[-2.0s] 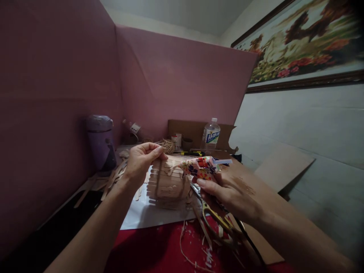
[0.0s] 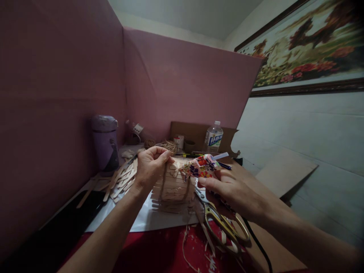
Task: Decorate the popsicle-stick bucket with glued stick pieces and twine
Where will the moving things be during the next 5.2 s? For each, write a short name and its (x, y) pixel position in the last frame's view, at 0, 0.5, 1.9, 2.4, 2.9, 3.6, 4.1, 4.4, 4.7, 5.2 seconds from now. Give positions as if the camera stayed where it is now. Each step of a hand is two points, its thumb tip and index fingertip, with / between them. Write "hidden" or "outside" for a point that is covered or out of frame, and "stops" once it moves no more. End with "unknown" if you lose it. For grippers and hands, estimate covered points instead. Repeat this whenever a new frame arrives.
floral-patterned hot glue gun: (206, 168) (206, 168) hidden (211, 169) (209, 168) (211, 168) (214, 168) (239, 160) (252, 178) (247, 203)

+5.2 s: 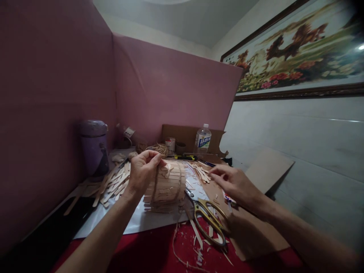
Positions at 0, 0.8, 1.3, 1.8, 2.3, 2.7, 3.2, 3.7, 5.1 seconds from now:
small cut popsicle-stick piece: (164, 162) (167, 159) (181, 167) (176, 167) (175, 167) (175, 167) (176, 169) stops
left hand: (164, 154)/(163, 159) (165, 156)/(166, 159) (163, 161)/(159, 148) (162, 159)/(148, 153) (169, 159)/(169, 164) (170, 161)/(169, 164) stops
right hand: (213, 176)/(209, 179) (168, 158)/(170, 164) (183, 172)/(188, 179) (178, 168)/(183, 174) (177, 168)/(183, 174) (177, 168)/(183, 174) (179, 169)/(182, 173) (183, 171)/(181, 171) (190, 167)/(184, 167)

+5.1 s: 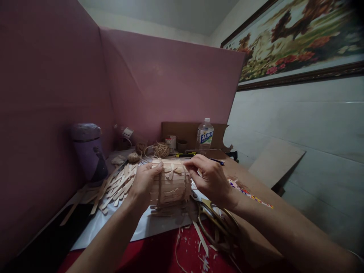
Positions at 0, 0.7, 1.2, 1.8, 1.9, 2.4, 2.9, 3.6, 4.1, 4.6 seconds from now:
right hand: (190, 168)/(184, 167) (182, 174)/(179, 175) (182, 173)/(178, 175) (225, 166)/(228, 178) (224, 172)/(228, 180) (225, 196)/(224, 201) (218, 179)/(215, 181) (225, 196)/(220, 200) (224, 195)/(220, 197) (221, 194)/(220, 198)

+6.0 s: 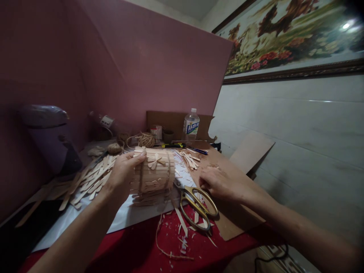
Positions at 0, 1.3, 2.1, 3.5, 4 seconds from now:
popsicle-stick bucket: (154, 171) (154, 172) (153, 172) (149, 162) (149, 162)
left hand: (151, 153)/(152, 154) (151, 153)/(153, 155) (151, 152)/(152, 156) (172, 173)/(177, 176) (173, 176)/(178, 178)
right hand: (206, 184)/(203, 187) (199, 184)/(199, 190) (203, 183)/(203, 185) (175, 178)/(173, 178) (177, 178)/(176, 181)

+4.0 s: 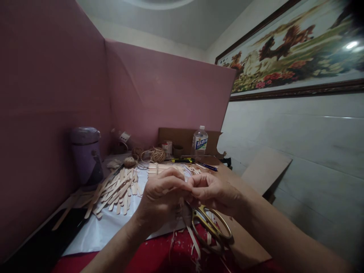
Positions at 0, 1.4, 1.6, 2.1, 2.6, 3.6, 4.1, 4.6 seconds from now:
small cut popsicle-stick piece: (191, 188) (189, 186) (188, 189) (188, 189) (189, 193) stops
left hand: (189, 190)/(193, 192) (190, 185)/(188, 190) (190, 186)/(187, 192) (190, 188)/(190, 196) (192, 189)/(188, 195) (195, 193)/(188, 196) (195, 196)/(189, 196) (195, 197)/(189, 198)
right hand: (193, 192)/(191, 195) (190, 188)/(190, 187) (191, 190)/(186, 191) (191, 190)/(189, 194) (189, 192)/(191, 193) (194, 197)/(194, 201) stops

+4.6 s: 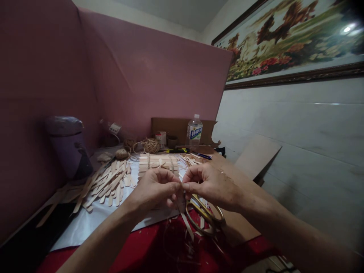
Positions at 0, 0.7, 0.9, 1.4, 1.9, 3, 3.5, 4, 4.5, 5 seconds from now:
small cut popsicle-stick piece: (181, 184) (180, 182) (180, 181) (181, 179) (182, 180) (186, 189) (185, 187) (169, 166) (175, 169) (177, 169)
left hand: (187, 186)/(180, 187) (182, 179)/(178, 185) (182, 178)/(178, 185) (185, 182)/(181, 181) (184, 180)/(182, 181) (189, 191)/(186, 191) (187, 186)/(185, 195) (170, 162)/(170, 170) (180, 168)/(177, 176) (181, 171)/(179, 175)
right hand: (184, 188)/(185, 192) (182, 179)/(181, 188) (181, 178)/(182, 186) (181, 178)/(185, 186) (182, 179)/(185, 187) (188, 192)/(192, 195) (186, 189)/(192, 194) (174, 158)/(172, 169) (176, 169)/(179, 176) (180, 170)/(181, 176)

